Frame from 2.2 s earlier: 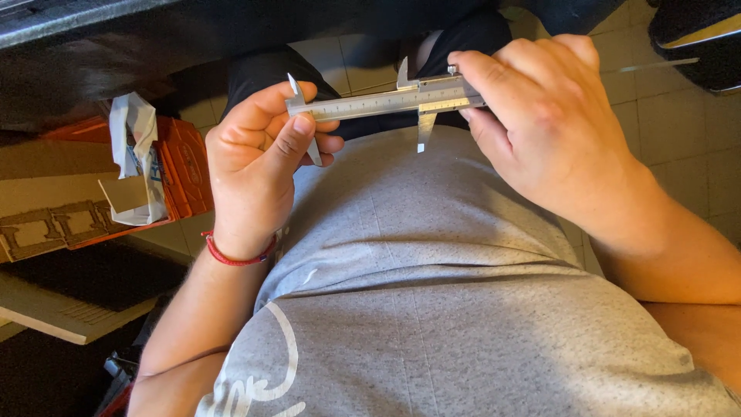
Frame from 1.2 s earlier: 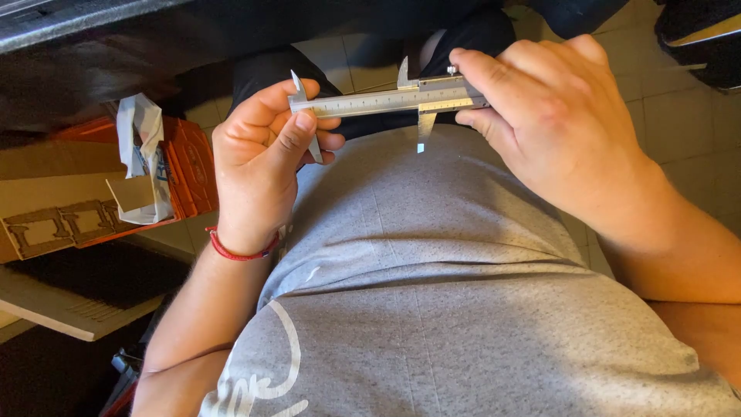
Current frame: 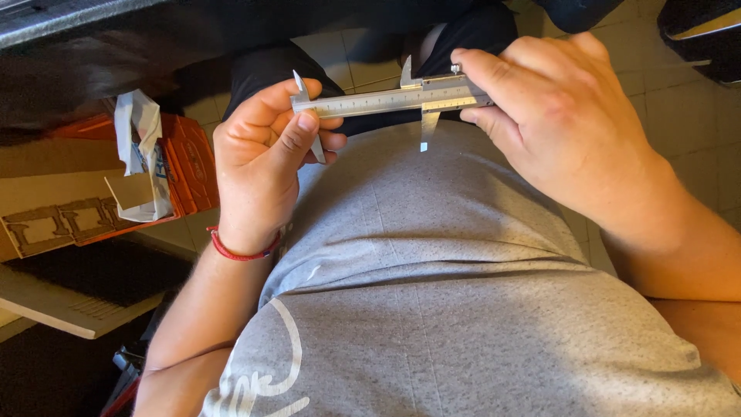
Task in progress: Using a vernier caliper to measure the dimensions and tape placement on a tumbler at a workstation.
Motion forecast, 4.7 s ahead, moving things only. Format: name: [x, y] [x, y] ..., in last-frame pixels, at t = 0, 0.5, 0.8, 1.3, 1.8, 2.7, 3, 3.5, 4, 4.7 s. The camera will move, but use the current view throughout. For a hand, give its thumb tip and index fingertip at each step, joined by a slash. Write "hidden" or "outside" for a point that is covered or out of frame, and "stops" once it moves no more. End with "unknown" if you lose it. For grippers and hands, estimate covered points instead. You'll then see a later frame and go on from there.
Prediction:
steel vernier caliper: [427, 96] [428, 97] [428, 98] [426, 97] [490, 56] [498, 94] [489, 101] [469, 112] stops
black steel-rimmed tumbler with taped orange patch: hidden hidden hidden hidden outside [375, 107] [377, 108] [387, 115] stops
left hand: [312, 116]/[315, 89] [315, 116]/[316, 90] [314, 117]/[318, 91] [313, 116]/[316, 91] outside [359, 170]/[367, 93] [363, 173]/[376, 91] [375, 181]/[383, 91] [377, 180]/[386, 93] [379, 188]/[385, 96]
right hand: [467, 113]/[466, 63] [465, 112]/[464, 61] [464, 113]/[465, 61] [464, 112]/[462, 61] [527, 93]/[524, 34] [551, 88]/[580, 47] [536, 89]/[559, 61] [532, 82]/[541, 79] [527, 81]/[535, 78] [535, 77]/[540, 80]

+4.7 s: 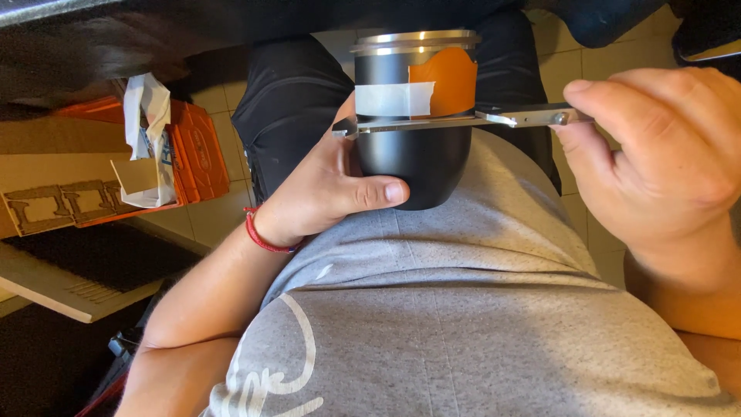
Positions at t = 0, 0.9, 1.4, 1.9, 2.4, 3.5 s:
steel vernier caliper: [492, 118] [491, 123] [498, 161] [500, 173] [494, 172] outside
black steel-rimmed tumbler with taped orange patch: [415, 119] [415, 123] [417, 127] [418, 130] [421, 126] outside
left hand: [403, 192]/[413, 96] [403, 199]/[412, 100] [410, 216]/[400, 88] [415, 217]/[393, 81] [406, 202]/[393, 78] outside
right hand: [571, 87]/[578, 90] [584, 87]/[579, 93] [578, 103]/[579, 124] [578, 129]/[582, 133] [566, 130]/[572, 135] outside

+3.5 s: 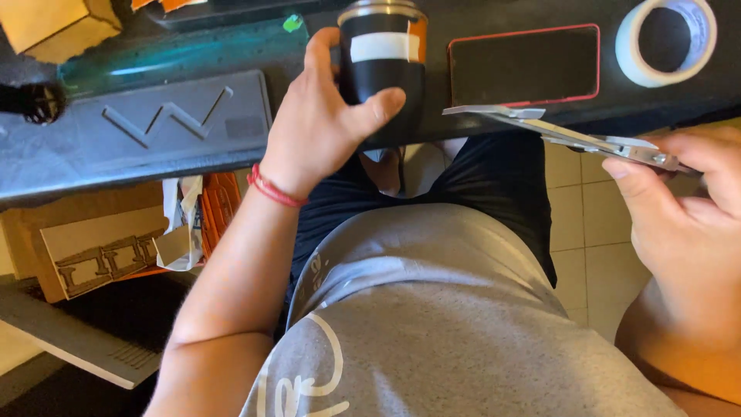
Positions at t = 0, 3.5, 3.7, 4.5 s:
steel vernier caliper: [579, 139] [423, 16] [462, 98] [452, 92]
left hand: [400, 97]/[339, 39] [305, 79]/[285, 62] [300, 69]/[284, 61] [306, 70]/[288, 60]

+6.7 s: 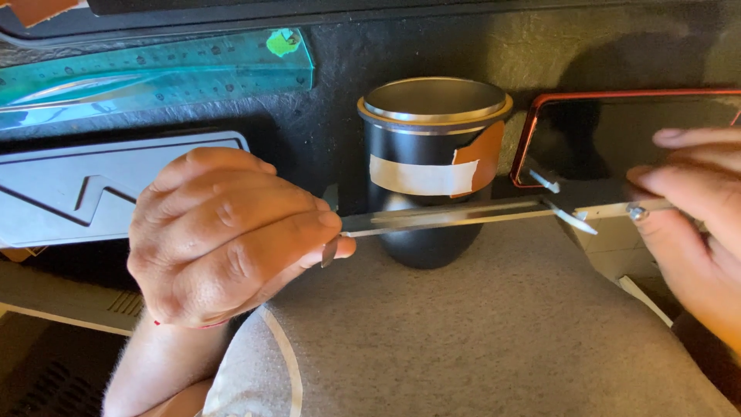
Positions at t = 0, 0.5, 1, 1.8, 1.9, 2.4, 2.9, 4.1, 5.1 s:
steel vernier caliper: [536, 205] [531, 209] [535, 209] [548, 207] [548, 206] [545, 208] [542, 206] [538, 198] outside
black steel-rimmed tumbler with taped orange patch: [432, 173] [439, 173] [445, 173] [454, 170] [455, 170] [454, 169] [453, 168] [478, 183] [478, 183]
left hand: [339, 242]/[323, 230] [361, 241]/[345, 229] [378, 239]/[363, 225] [407, 232]/[396, 218] [402, 229]/[402, 217] [406, 231]/[402, 221] [405, 233]/[399, 218] [410, 227]/[395, 207] [453, 301]/[422, 270]
right hand: [637, 187]/[646, 168] [620, 190]/[630, 174] [619, 187]/[623, 180] [626, 195]/[629, 184] [627, 194]/[629, 181] [620, 192]/[625, 179] [618, 188]/[625, 173] [609, 165]/[623, 158] outside

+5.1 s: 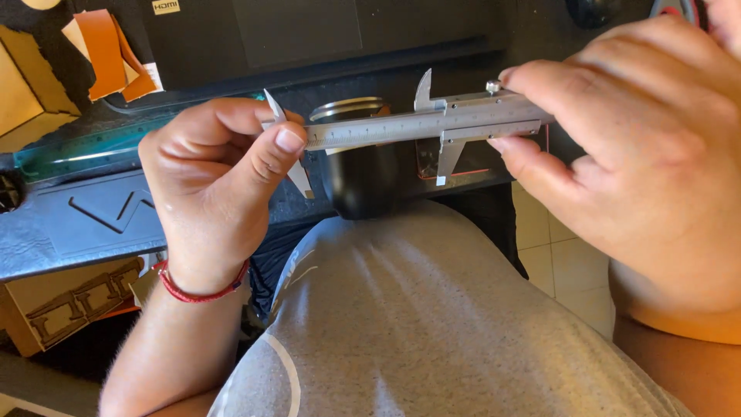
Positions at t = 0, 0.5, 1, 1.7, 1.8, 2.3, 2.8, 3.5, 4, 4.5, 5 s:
steel vernier caliper: [446, 122] [459, 162] [461, 195] [458, 200] [459, 191] [543, 111] [560, 124] [492, 164] [471, 139] [462, 154] [453, 160]
black steel-rimmed tumbler with taped orange patch: [359, 160] [359, 160] [359, 160] [359, 160] [359, 160] [359, 160] [392, 150] [388, 167] [378, 154] [375, 157] [366, 159]
left hand: [295, 130]/[285, 126] [303, 167]/[291, 161] [304, 205]/[296, 191] [304, 214]/[294, 201] [307, 212]/[298, 194] [400, 219]/[319, 109] [397, 220]/[334, 102] [387, 239]/[344, 112] [379, 210]/[330, 102] [368, 166]/[361, 126] [354, 171]/[347, 132]
right hand: [492, 117]/[522, 91] [512, 148]/[535, 130] [500, 184]/[539, 163] [484, 200]/[533, 160] [484, 193]/[531, 146] [571, 144]/[617, 112] [561, 166]/[553, 134] [482, 219]/[463, 195] [475, 199]/[450, 179] [468, 202]/[443, 185] [465, 208]/[441, 189]

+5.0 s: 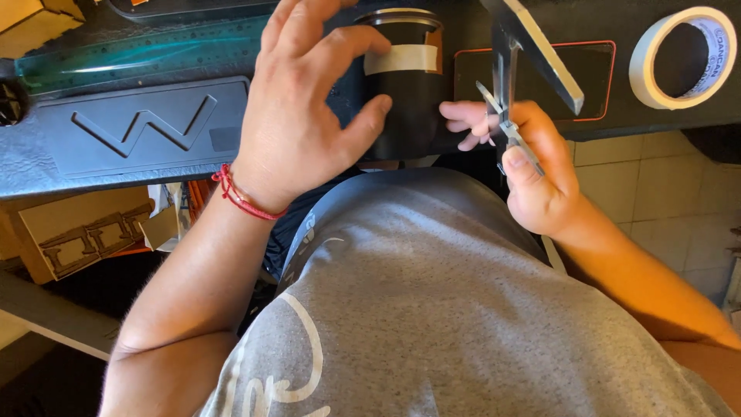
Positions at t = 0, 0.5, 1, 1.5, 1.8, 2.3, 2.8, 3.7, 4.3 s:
steel vernier caliper: [505, 93] [467, 97] [471, 93] [485, 74] [510, 62] [488, 49] [523, 25] [503, 62] [495, 68]
black steel-rimmed tumbler with taped orange patch: [401, 85] [350, 97] [347, 92] [357, 90] [372, 92] [377, 99] [392, 97] [386, 104] [391, 97]
left hand: [384, 99]/[381, 47] [342, 113]/[334, 46] [336, 95]/[326, 49] [363, 106]/[342, 44] [377, 108]/[346, 46] [378, 104]/[355, 42] [375, 102]/[342, 23] [363, 106]/[356, 31] [374, 128]/[356, 38]
right hand: [513, 151]/[482, 132] [482, 150]/[454, 131] [482, 146]/[457, 127] [496, 119]/[490, 93] [532, 90]/[574, 56] [528, 57]/[564, 36] [550, 71]/[575, 31] [496, 118]/[514, 85] [504, 118]/[491, 107]

